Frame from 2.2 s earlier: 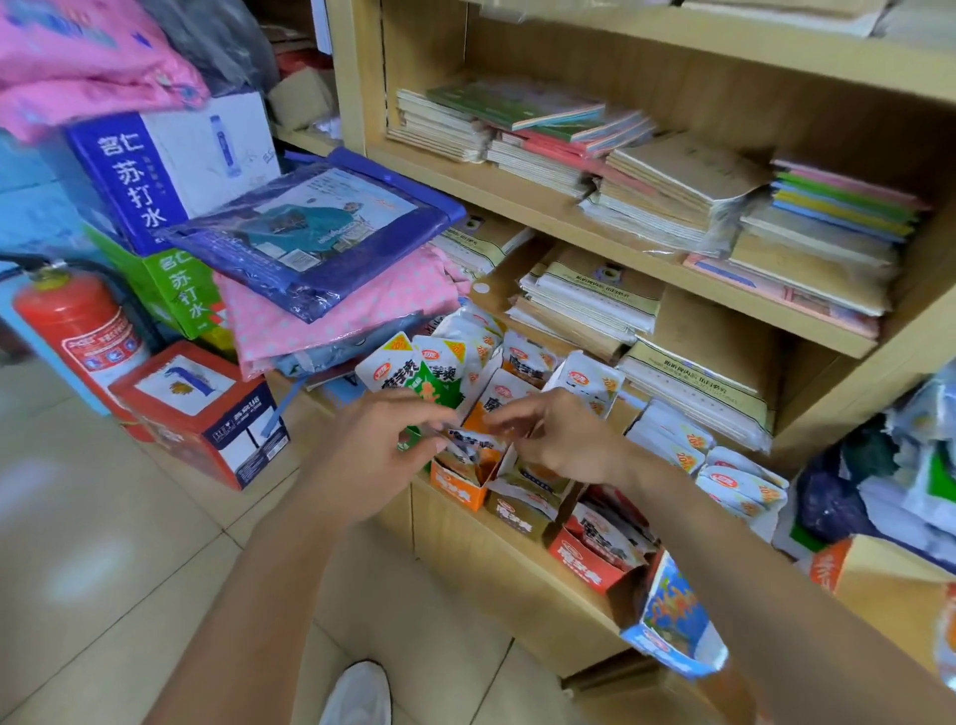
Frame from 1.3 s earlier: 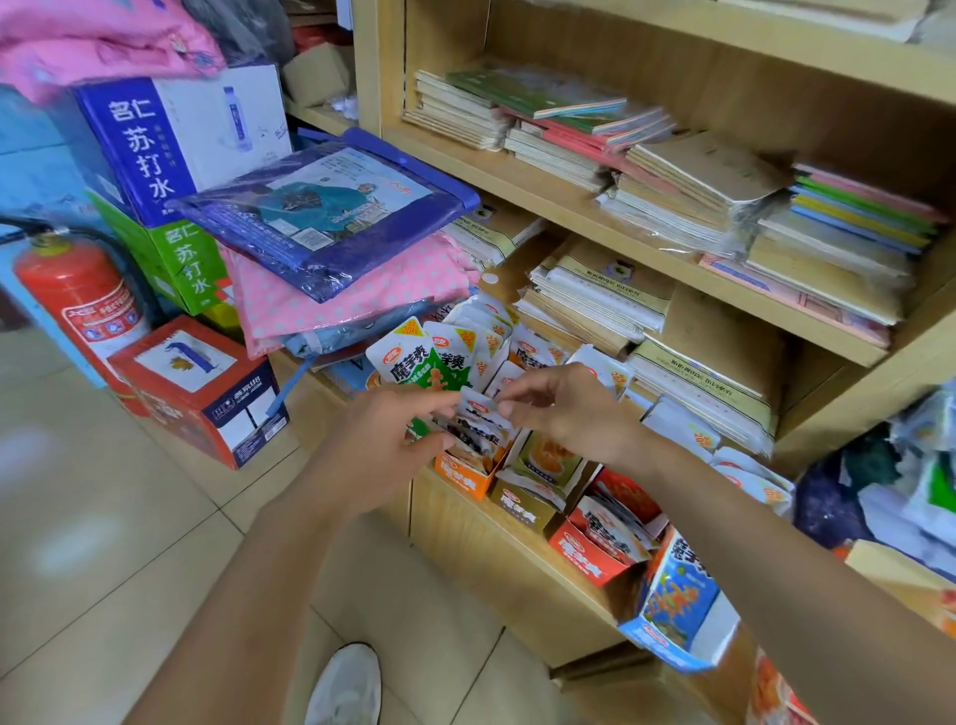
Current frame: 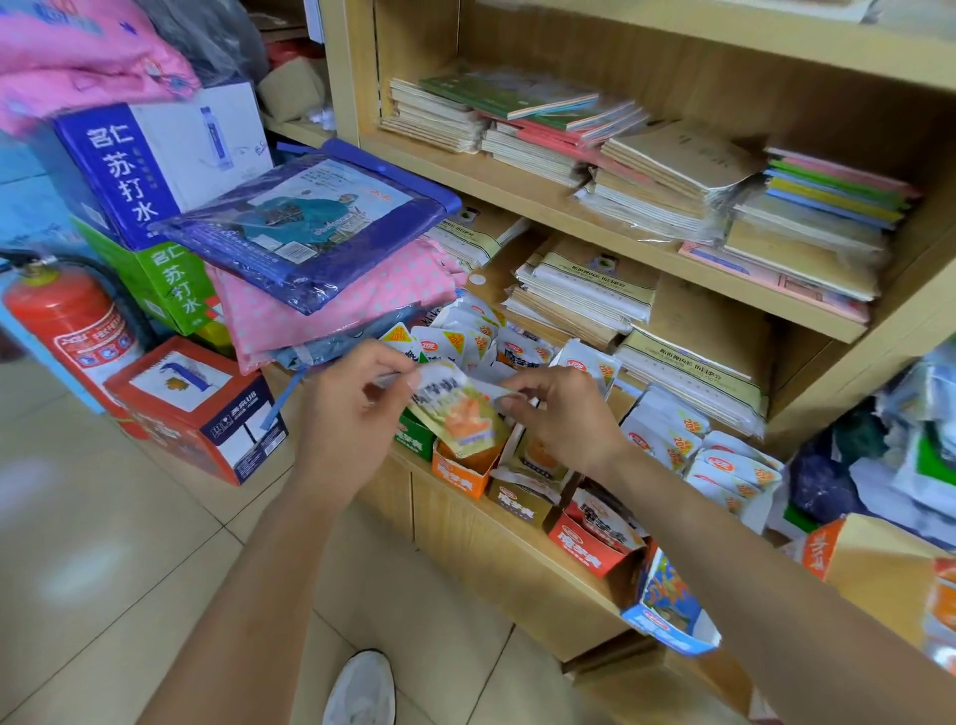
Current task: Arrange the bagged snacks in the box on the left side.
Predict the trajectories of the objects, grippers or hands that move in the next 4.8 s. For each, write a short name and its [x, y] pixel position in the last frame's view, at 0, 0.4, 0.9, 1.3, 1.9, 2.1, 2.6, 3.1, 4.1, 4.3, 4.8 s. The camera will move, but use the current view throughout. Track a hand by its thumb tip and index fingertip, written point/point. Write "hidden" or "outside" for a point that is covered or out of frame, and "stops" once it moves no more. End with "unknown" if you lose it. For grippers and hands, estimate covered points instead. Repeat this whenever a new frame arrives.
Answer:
olive-yellow snack packet: [454, 408] [435, 367] [544, 438] [548, 441] [533, 437] stops
bunch of orange snack packets: [495, 394] [495, 394] [495, 394] [495, 394] [476, 424] [461, 436] [461, 443] [456, 460] [464, 460] stops
left hand: [413, 376]/[416, 371] [383, 344]/[378, 333] [545, 454]/[546, 421] [485, 398]/[487, 370] [469, 446]/[465, 436] [468, 464]/[459, 451] [475, 471]/[466, 444] [472, 486]/[452, 460] [468, 499]/[454, 464] [462, 498]/[452, 464] [461, 482]/[447, 452]
right hand: [504, 398]/[495, 400] [522, 386]/[509, 356] [575, 418]/[558, 408] [537, 402]/[527, 357] [523, 392]/[519, 370] [509, 398]/[506, 374] [490, 408]/[480, 405] [501, 407]/[517, 390] [491, 426]/[508, 393] [491, 430]/[510, 404] [488, 426]/[476, 417]

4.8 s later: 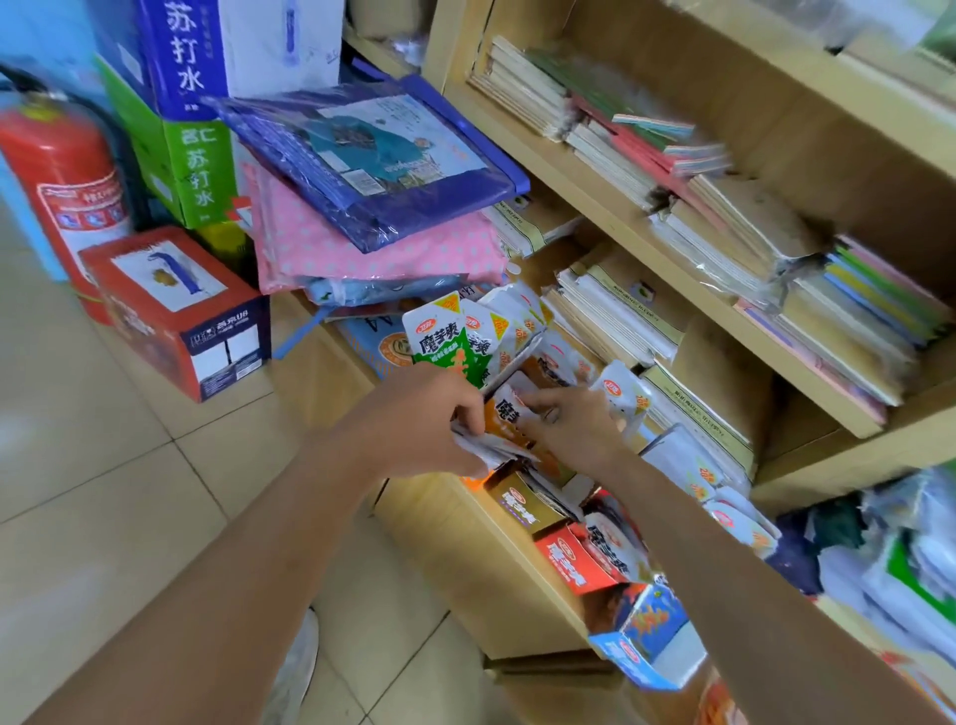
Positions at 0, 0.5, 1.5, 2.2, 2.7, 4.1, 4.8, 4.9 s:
bunch of orange snack packets: [490, 445] [507, 440] [493, 435] [490, 418] [513, 421] [580, 357] [598, 385] [601, 383]
green snack packet: hidden [514, 402] [514, 402] [489, 390] [537, 372] [645, 364] [558, 285] [533, 300]
left hand: [487, 472]/[478, 439] [483, 476]/[478, 439] [481, 462]/[492, 444] [484, 465]/[497, 444] [493, 456]/[516, 428] [473, 338]/[476, 319] [517, 407]/[532, 380] [518, 406]/[534, 377]
right hand: [511, 421]/[503, 409] [535, 467]/[517, 455] [529, 400]/[522, 385] [493, 390]/[510, 406] [558, 346]/[571, 347] [643, 350]/[650, 334] [556, 281]/[560, 253] [531, 293]/[530, 260]

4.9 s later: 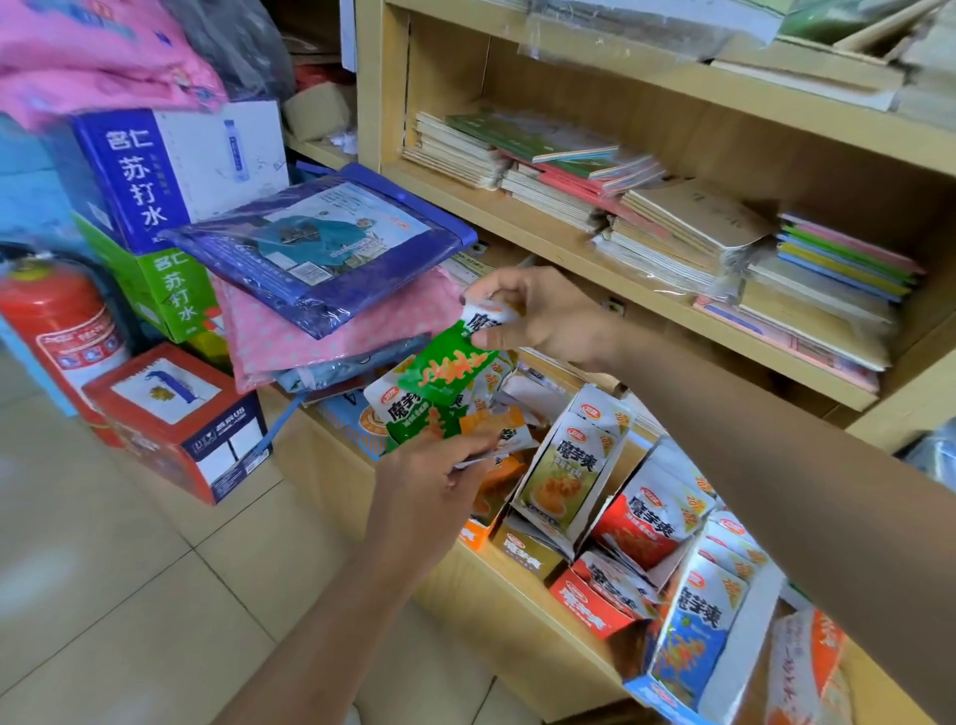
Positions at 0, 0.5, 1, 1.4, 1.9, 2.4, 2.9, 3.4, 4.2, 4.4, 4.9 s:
bunch of orange snack packets: [499, 439] [475, 432] [486, 423] [509, 393] [568, 360] [573, 357] [559, 360] [563, 363] [614, 362] [609, 355] [610, 339]
green snack packet: [457, 359] [472, 397] stops
olive-yellow snack packet: [481, 490] [481, 490] [481, 490] [481, 490] [481, 490] [481, 490] [481, 490] [517, 447] [528, 425] [541, 453] [579, 460]
left hand: [487, 456]/[495, 424] [439, 416]/[443, 416] [464, 404]/[464, 386] [500, 400]/[480, 347] [483, 477]/[500, 478] [466, 485]/[512, 441] [464, 466]/[464, 452] [510, 453]/[501, 444] [496, 475]/[503, 434] [508, 463]/[509, 440] [562, 474]/[550, 436]
right hand: [478, 343]/[473, 310] [540, 368]/[538, 368] [483, 445]/[487, 364] [507, 418]/[514, 384] [566, 378]/[587, 347] [573, 373]/[590, 340] [561, 380]/[574, 359] [569, 380]/[584, 353] [609, 379]/[625, 353] [613, 376]/[627, 347] [614, 363]/[625, 330]

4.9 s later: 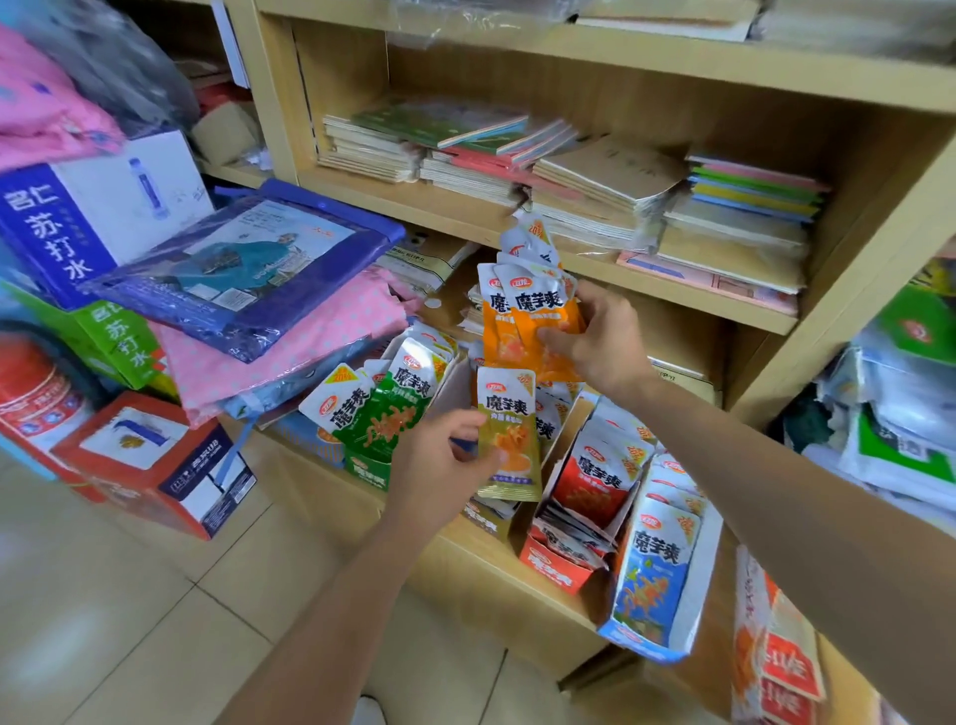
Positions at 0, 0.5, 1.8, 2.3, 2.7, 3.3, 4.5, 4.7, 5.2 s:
bunch of orange snack packets: [532, 311] [524, 315] [525, 328] [519, 340] [524, 342] [521, 339] [637, 344] [676, 363] [713, 390]
olive-yellow snack packet: [508, 433] [528, 443] [523, 468] [523, 468] [523, 468] [523, 468] [523, 468] hidden hidden
blue snack packet: [449, 456] [449, 456] [449, 456] [449, 456] [449, 456] [465, 433] [488, 405] [470, 408] [568, 440]
small bunch of orange snack packets: hidden hidden hidden hidden hidden hidden [575, 368] [602, 420] [623, 434]
left hand: [505, 450]/[490, 415] [505, 450]/[515, 445] [449, 471]/[467, 422] [426, 444]/[425, 429] [434, 434]/[430, 435] [450, 442]/[448, 438] [451, 446]/[468, 403] [441, 448]/[441, 400] [533, 458]/[542, 420]
right hand: [539, 333]/[545, 300] [537, 335]/[544, 310] [539, 346]/[543, 320] [534, 357]/[536, 329] [538, 360]/[544, 347] [537, 359]/[541, 338] [630, 366]/[640, 346] [652, 384]/[673, 357] [692, 409]/[710, 390]

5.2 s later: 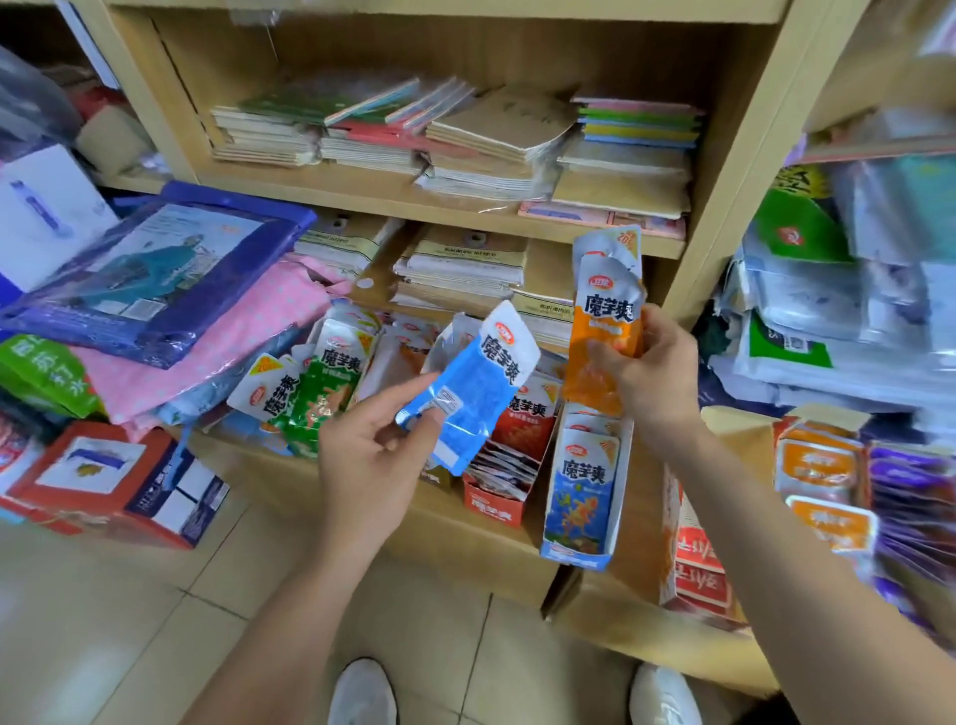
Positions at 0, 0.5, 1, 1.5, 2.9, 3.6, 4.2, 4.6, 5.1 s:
bunch of orange snack packets: [605, 321] [673, 329] [602, 341] [592, 345] [366, 330] [379, 339] [339, 320] stops
blue snack packet: [475, 389] [575, 449] [579, 535] stops
small bunch of orange snack packets: [482, 370] [501, 378] [501, 378] [475, 404] [221, 358] [249, 362] [294, 366] [376, 370] [399, 362]
left hand: [435, 409]/[434, 373] [566, 491]/[563, 455] [514, 381]/[459, 403] [462, 393]/[433, 373] [258, 371]/[253, 355] [273, 369]/[266, 356] [307, 369]/[302, 361] [356, 400]/[371, 368] [382, 383]/[339, 360]
right hand: [589, 342]/[602, 322] [646, 349]/[663, 328] [574, 357]/[591, 331] [567, 361]/[582, 337] [381, 341]/[402, 326] [416, 336]/[418, 315] [346, 394]/[339, 333] [344, 369]/[372, 365] [377, 366]/[377, 344]

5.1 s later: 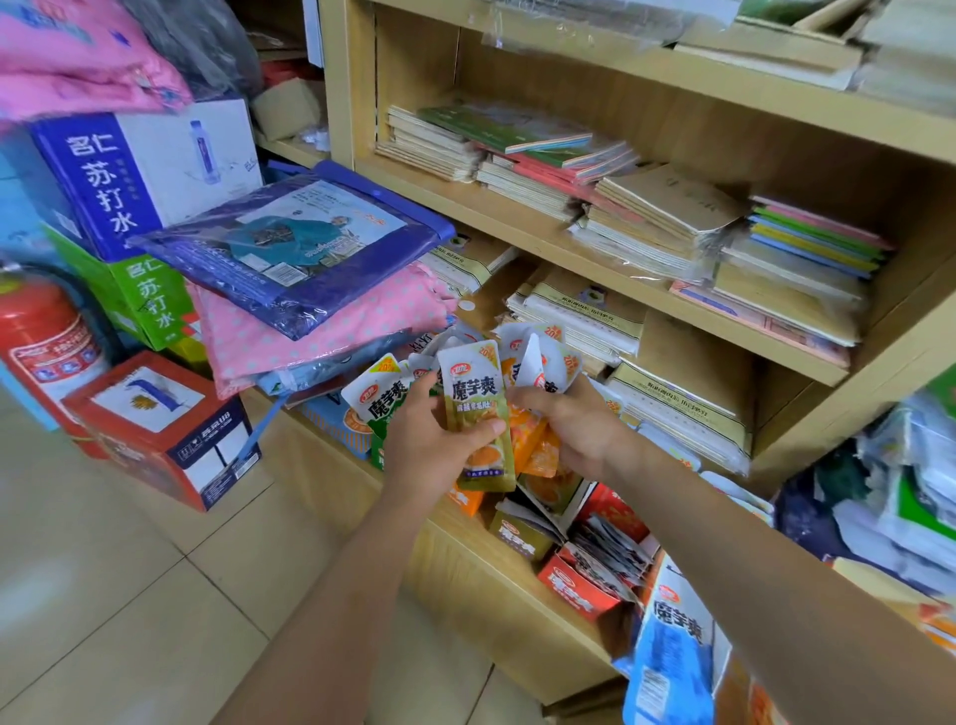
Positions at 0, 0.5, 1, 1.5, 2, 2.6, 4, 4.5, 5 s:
bunch of orange snack packets: [515, 347] [515, 347] [515, 347] [515, 347] [513, 396] [500, 426] [494, 437] [482, 450] [482, 450]
green snack packet: [437, 395] [437, 395] [437, 395] [437, 395] [437, 395] [437, 395] [437, 395] [443, 407] [435, 433]
olive-yellow snack packet: [478, 416] [434, 401] [498, 392] [543, 484] stops
small bunch of orange snack packets: [535, 407] [518, 393] [524, 391] [530, 389] [515, 394] [502, 425] [498, 430] [487, 440] [487, 440]
bunch of green snack packets: [382, 396] [382, 396] [382, 396] [382, 396] [382, 396] [382, 396] [382, 396] [410, 406] [424, 430]
left hand: [504, 421]/[461, 381] [436, 390]/[427, 378] [495, 391]/[479, 378] [506, 433]/[531, 414] [458, 475]/[469, 476] [423, 501]/[465, 469] [433, 451]/[450, 421] [419, 422]/[355, 364] [439, 432]/[424, 416]
right hand: [504, 401]/[503, 377] [514, 368]/[537, 368] [558, 369]/[557, 348] [612, 382]/[591, 365] [486, 454]/[489, 467] [513, 456]/[497, 434] [496, 453]/[496, 473] [469, 381]/[450, 351] [477, 408]/[459, 388]

